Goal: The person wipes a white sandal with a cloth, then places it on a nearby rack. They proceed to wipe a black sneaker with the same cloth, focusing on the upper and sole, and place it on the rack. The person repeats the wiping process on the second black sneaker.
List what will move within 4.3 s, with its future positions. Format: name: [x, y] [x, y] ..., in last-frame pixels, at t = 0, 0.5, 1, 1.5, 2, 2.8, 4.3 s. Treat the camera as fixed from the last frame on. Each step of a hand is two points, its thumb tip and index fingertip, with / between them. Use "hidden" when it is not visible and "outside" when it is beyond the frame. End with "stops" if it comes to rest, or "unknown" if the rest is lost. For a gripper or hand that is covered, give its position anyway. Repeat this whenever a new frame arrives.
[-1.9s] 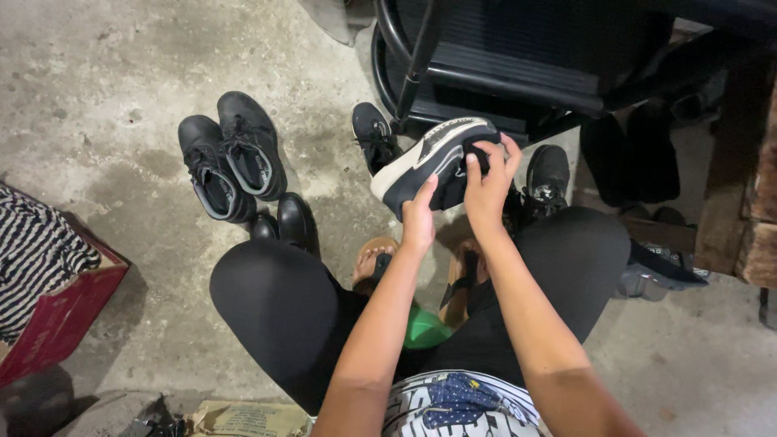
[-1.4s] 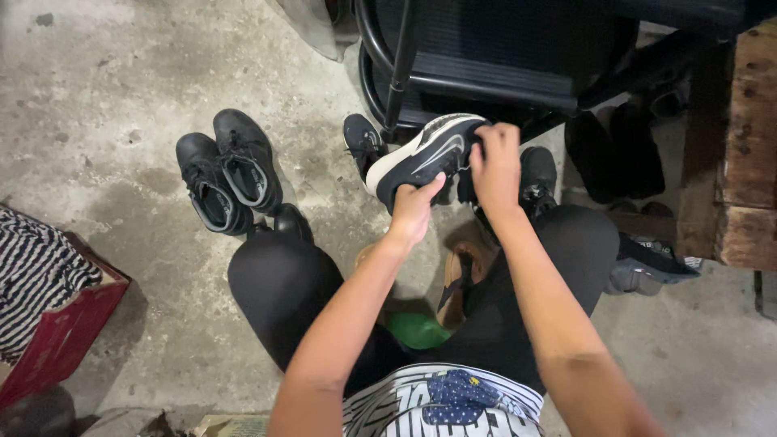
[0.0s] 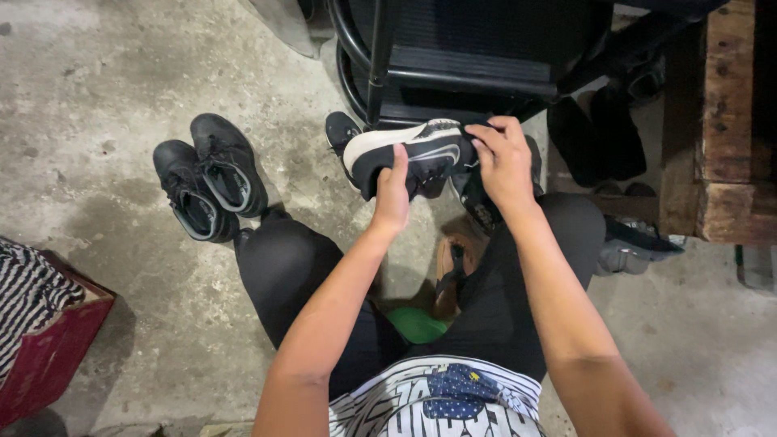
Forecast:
black sneaker with white sole: [410, 154] [408, 151] [402, 188] [412, 201] [412, 200] [418, 203] [434, 194]
black wiping cloth: [476, 158] [479, 170] [444, 214] [445, 213] [443, 237] [446, 232] [473, 192]
left hand: [398, 148]/[429, 160] [411, 161]/[411, 175] [383, 129]/[390, 156] [416, 145]/[406, 165] [416, 143]/[406, 163] [420, 145]/[416, 167] [431, 133]/[428, 155]
right hand: [477, 142]/[472, 127] [479, 164]/[469, 151] [433, 208]/[425, 192] [429, 194]/[424, 183] [424, 228]/[424, 216] [439, 211]/[436, 200] [465, 181]/[467, 170]

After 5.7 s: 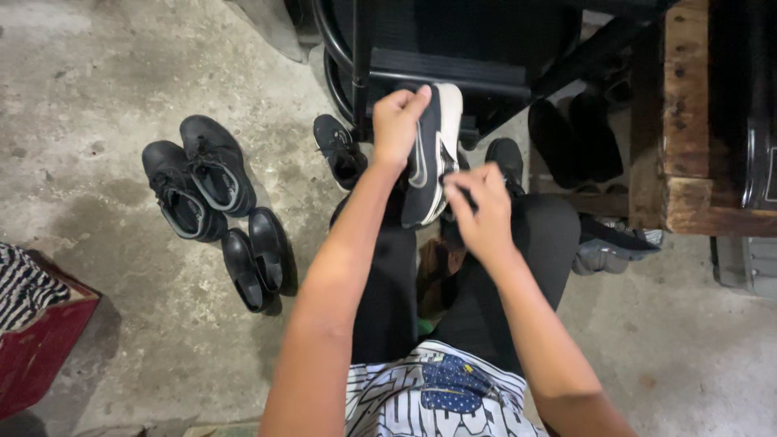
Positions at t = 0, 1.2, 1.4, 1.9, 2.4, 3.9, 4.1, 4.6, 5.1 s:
black sneaker with white sole: [431, 154] [427, 167] [428, 167] [428, 173] [428, 175] [426, 185] stops
black wiping cloth: [458, 206] [454, 208] [449, 227] [444, 244] [455, 236] [468, 160] [461, 171] [465, 158] [474, 139]
left hand: [426, 87]/[423, 112] [426, 108]/[411, 132] [424, 105]/[410, 127] [430, 114]/[419, 123] [429, 113]/[415, 133] [431, 127]/[415, 150] stops
right hand: [448, 190]/[450, 178] [448, 190]/[451, 182] [439, 208]/[440, 199] [430, 231]/[430, 221] [449, 213]/[449, 205] [456, 129]/[458, 120] [449, 156]/[451, 145] [452, 146]/[453, 137] [464, 109]/[467, 102]

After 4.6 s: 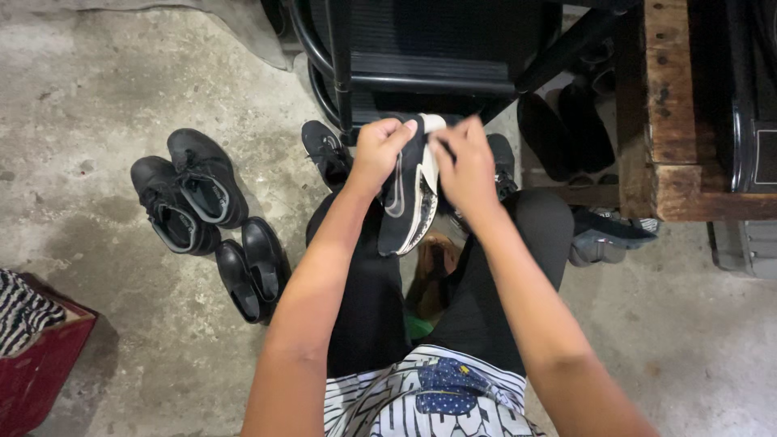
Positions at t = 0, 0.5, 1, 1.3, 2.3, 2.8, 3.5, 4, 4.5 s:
black sneaker with white sole: [409, 185] [412, 183] [434, 154] [423, 149] [412, 170] [415, 167] stops
black wiping cloth: [446, 158] [455, 138] [481, 151] [464, 153] [438, 181] [446, 182] [455, 181] [440, 196] [447, 193]
left hand: [411, 125]/[403, 149] [414, 126]/[402, 150] [439, 132]/[430, 136] [419, 84]/[423, 107] [412, 125]/[406, 145] [419, 127]/[409, 143] [417, 127]/[410, 143] [412, 126]/[408, 142] [426, 133]/[417, 144]
right hand: [432, 147]/[432, 137] [443, 109]/[446, 102] [473, 137]/[475, 124] [454, 151]/[455, 140] [434, 139]/[437, 130] [431, 127]/[435, 120] [440, 129]/[441, 126] [436, 164]/[441, 155] [444, 139]/[445, 135]

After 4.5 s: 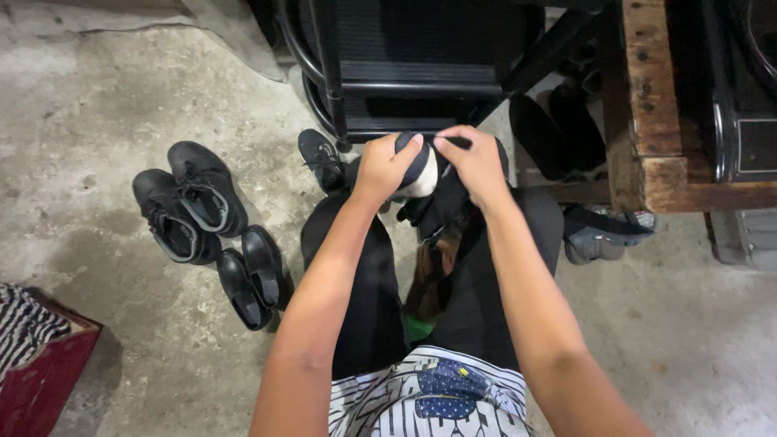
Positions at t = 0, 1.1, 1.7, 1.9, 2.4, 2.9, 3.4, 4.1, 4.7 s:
black sneaker with white sole: [412, 170] [381, 181] [388, 185] [394, 186] [392, 183] [386, 171] [382, 169] [394, 191] [398, 195]
black wiping cloth: [442, 197] [423, 223] [430, 226] [431, 212] [427, 216] [421, 242] [417, 242] [420, 174] [424, 175]
left hand: [418, 138]/[411, 149] [383, 181]/[381, 188] [385, 190]/[383, 200] [390, 195]/[385, 204] [396, 189]/[377, 205] [383, 186]/[371, 203] [380, 190]/[368, 211] [389, 207]/[374, 220] [390, 211]/[373, 224]
right hand: [437, 144]/[438, 139] [410, 201]/[417, 192] [417, 203]/[423, 197] [415, 184]/[418, 179] [414, 190]/[416, 184] [410, 233]/[415, 223] [406, 231]/[412, 222] [405, 161]/[408, 153] [413, 158]/[415, 150]

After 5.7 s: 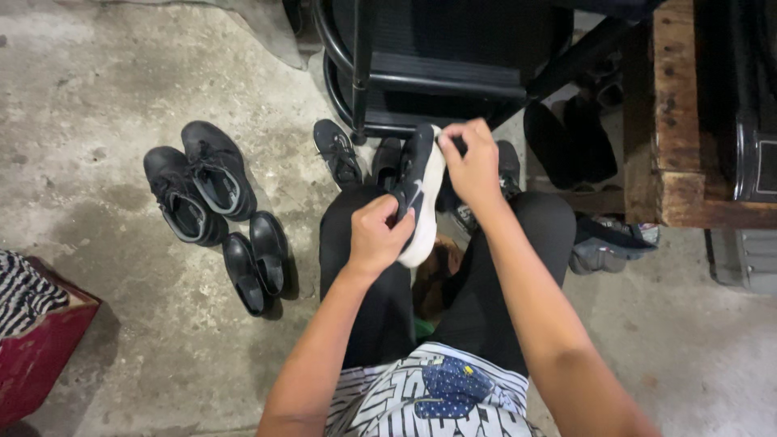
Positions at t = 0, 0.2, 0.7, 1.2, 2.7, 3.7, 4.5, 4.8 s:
black sneaker with white sole: [419, 194] [418, 195] [431, 195] [415, 178] [399, 180] [415, 182] [415, 196] [441, 174]
black wiping cloth: [453, 164] [446, 185] [472, 176] [464, 188] [437, 189] [469, 172] [481, 172] [512, 166]
left hand: [412, 212]/[394, 221] [411, 212]/[396, 221] [425, 223]/[415, 224] [421, 222]/[376, 209] [415, 200]/[388, 148] [431, 208]/[405, 150] [431, 266]/[393, 254] [402, 228]/[410, 215]
right hand: [444, 139]/[448, 134] [437, 169]/[441, 160] [468, 136]/[467, 130] [469, 145]/[468, 140] [434, 152]/[440, 147] [436, 132]/[457, 106] [459, 143]/[475, 122] [501, 133]/[524, 116]

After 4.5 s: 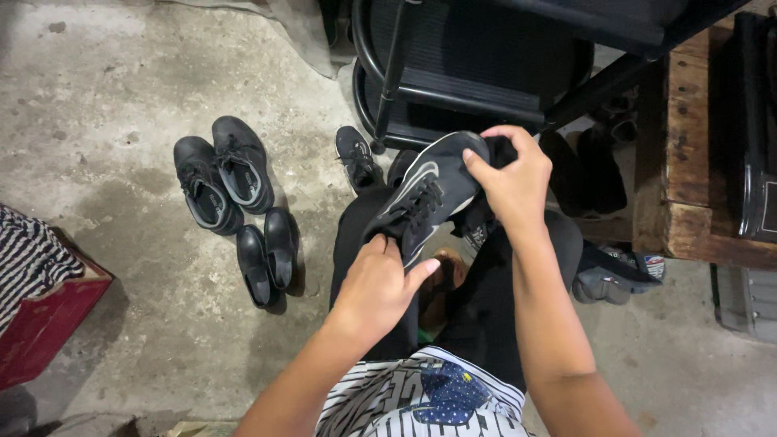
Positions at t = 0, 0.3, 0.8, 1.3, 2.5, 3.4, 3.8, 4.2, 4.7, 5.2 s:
black sneaker with white sole: [425, 198] [451, 178] [471, 150] [454, 136] [429, 148] [437, 140] [435, 141] [440, 153] stops
black wiping cloth: [488, 182] [517, 179] [522, 180] [504, 165] [454, 155] [464, 171] [469, 137] [479, 119] [476, 124] [451, 164]
left hand: [432, 264]/[398, 251] [410, 224]/[419, 213] [439, 163]/[435, 163] [426, 139]/[449, 132] [439, 180]/[441, 185] [430, 157]/[435, 142] [428, 152]/[433, 149] [425, 160]/[434, 161] stops
right hand: [470, 153]/[487, 136] [510, 147]/[532, 134] [536, 141]/[559, 132] [511, 135]/[531, 112] [461, 148]/[447, 130] [476, 152]/[468, 130] [477, 124]/[467, 103] [472, 146]/[465, 125] [475, 122]/[475, 106] [459, 152]/[451, 132]

